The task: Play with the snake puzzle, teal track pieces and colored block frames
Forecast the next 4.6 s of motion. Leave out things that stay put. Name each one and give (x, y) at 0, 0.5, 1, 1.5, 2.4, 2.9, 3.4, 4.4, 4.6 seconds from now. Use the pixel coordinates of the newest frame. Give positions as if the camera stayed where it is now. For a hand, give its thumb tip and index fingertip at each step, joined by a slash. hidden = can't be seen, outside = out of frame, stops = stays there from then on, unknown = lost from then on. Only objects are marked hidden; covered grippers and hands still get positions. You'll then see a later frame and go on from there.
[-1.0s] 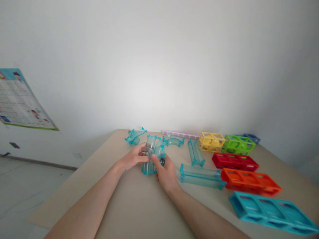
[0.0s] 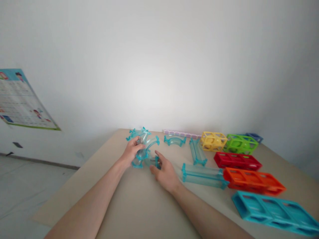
teal S-shaped track half: (146, 148) (147, 159) (153, 159) (164, 152) (160, 154) stops
teal S-shaped track half: (139, 132) (139, 132) (139, 132) (139, 132) (139, 132) (131, 133) (155, 143) (156, 152) (155, 153)
teal curved track half: (151, 161) (159, 153) (150, 164) (154, 160) (139, 148) stops
teal curved track half: (139, 158) (144, 167) (143, 168) (143, 165) (124, 154) stops
left hand: (146, 146)/(142, 144) (153, 148)/(147, 151) (152, 147)/(151, 152) (155, 156)/(156, 151) (129, 141)/(129, 134) (125, 135)/(125, 136) (151, 149)/(148, 152) (157, 154)/(159, 149) (156, 155)/(157, 151)
right hand: (152, 165)/(154, 151) (156, 157)/(155, 164) (160, 157)/(156, 161) (161, 155)/(164, 160) (158, 158)/(162, 163) (157, 159)/(161, 164) unknown

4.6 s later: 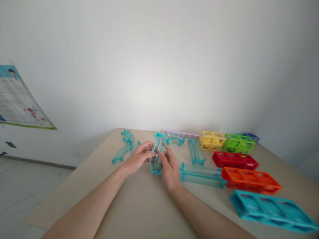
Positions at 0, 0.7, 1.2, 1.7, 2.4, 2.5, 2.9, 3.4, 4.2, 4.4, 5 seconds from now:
teal S-shaped track half: (159, 155) (153, 161) (151, 162) (149, 159) (157, 152) (158, 151) (167, 157) (172, 152) (176, 149) stops
teal S-shaped track half: (155, 152) (149, 161) (147, 162) (145, 159) (158, 148) (158, 147) (167, 152) (172, 148) (176, 145) stops
left hand: (155, 154)/(157, 150) (150, 141)/(150, 139) (149, 140)/(149, 140) (143, 137)/(141, 141) (150, 148)/(149, 140) (151, 150)/(149, 143) (157, 155)/(155, 149) (162, 149)/(163, 141) (166, 147)/(167, 138) (165, 147)/(166, 137) (163, 147)/(163, 138)
right hand: (161, 152)/(162, 144) (155, 157)/(154, 149) (154, 157)/(155, 148) (154, 157)/(155, 147) (166, 162)/(157, 150) (161, 163)/(152, 153) (145, 176)/(137, 175) (143, 180)/(135, 178) (143, 179)/(135, 177) (143, 179)/(136, 177) (165, 160)/(160, 161)

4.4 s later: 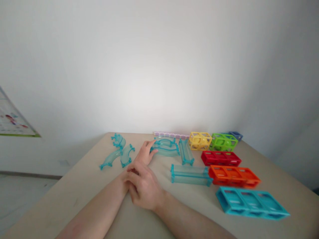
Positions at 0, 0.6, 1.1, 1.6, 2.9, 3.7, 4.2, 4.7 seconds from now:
teal curved track half: (126, 155) (126, 155) (126, 155) (127, 158) (127, 167) (133, 160) (136, 162) (134, 163)
teal curved track half: (110, 158) (110, 158) (110, 158) (116, 157) (123, 164) (131, 163) stops
left hand: (156, 149)/(157, 140) (154, 149)/(154, 141) (133, 148)/(126, 140) (132, 153)/(126, 149) (132, 142)/(126, 155) (129, 138)/(135, 145) (136, 140)/(139, 145) (135, 142)/(138, 145)
right hand: (132, 184)/(124, 183) (155, 163)/(150, 164) (150, 167)/(144, 169) (148, 171)/(142, 171) (138, 170)/(135, 171) (141, 163)/(139, 162) (145, 162)/(143, 162) (145, 164)/(143, 164)

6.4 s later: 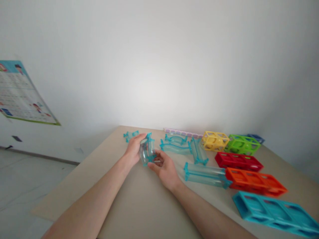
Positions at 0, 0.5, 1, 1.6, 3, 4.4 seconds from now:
teal curved track half: (150, 150) (149, 149) (149, 149) (154, 156) (171, 164) (180, 163)
teal curved track half: (145, 151) (144, 151) (144, 151) (150, 153) (170, 158) (170, 157)
teal curved track half: (134, 135) (134, 135) (134, 135) (134, 135) (134, 135) (142, 139)
teal curved track half: (128, 136) (128, 136) (128, 136) (128, 136) (128, 136) (138, 136)
left hand: (148, 134)/(146, 137) (146, 132)/(146, 135) (147, 133)/(146, 136) (150, 136)/(153, 142) (165, 164)/(167, 163) (137, 139)/(136, 137)
right hand: (149, 164)/(151, 153) (150, 163)/(152, 152) (149, 163)/(152, 151) (155, 158)/(155, 149) (147, 182)/(138, 182) (148, 180)/(138, 180)

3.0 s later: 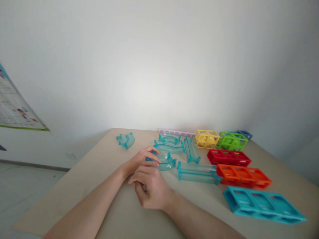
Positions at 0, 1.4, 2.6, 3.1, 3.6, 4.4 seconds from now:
teal curved track half: (162, 164) (171, 163) stops
teal curved track half: (129, 141) (135, 140) (147, 139) (150, 151) (142, 155) (140, 158)
teal curved track half: (123, 139) (131, 138) (160, 160) (158, 156) (146, 161) (143, 162)
left hand: (158, 165)/(160, 164) (130, 141)/(129, 139) (138, 145)/(139, 149) (144, 160)/(146, 158) (146, 155)/(154, 145) (146, 144)/(149, 147)
right hand: (139, 184)/(129, 186) (139, 182)/(129, 183) (158, 154)/(157, 150) (154, 158)/(155, 150) (146, 159)/(150, 151) (146, 161)/(155, 146)

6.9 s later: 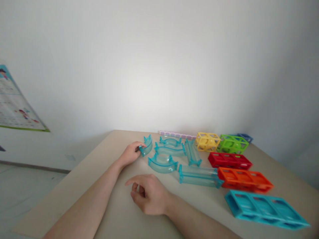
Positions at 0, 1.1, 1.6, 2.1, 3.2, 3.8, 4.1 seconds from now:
purple and white snake puzzle: (181, 135) (193, 134) (184, 117) (156, 166) (147, 166) (146, 168) (145, 170)
left hand: (138, 153)/(146, 147) (182, 135)/(182, 136) (164, 119)/(165, 120) (135, 145)/(140, 139) (144, 150)/(149, 156) (145, 151)/(146, 158) (145, 153)/(144, 160)

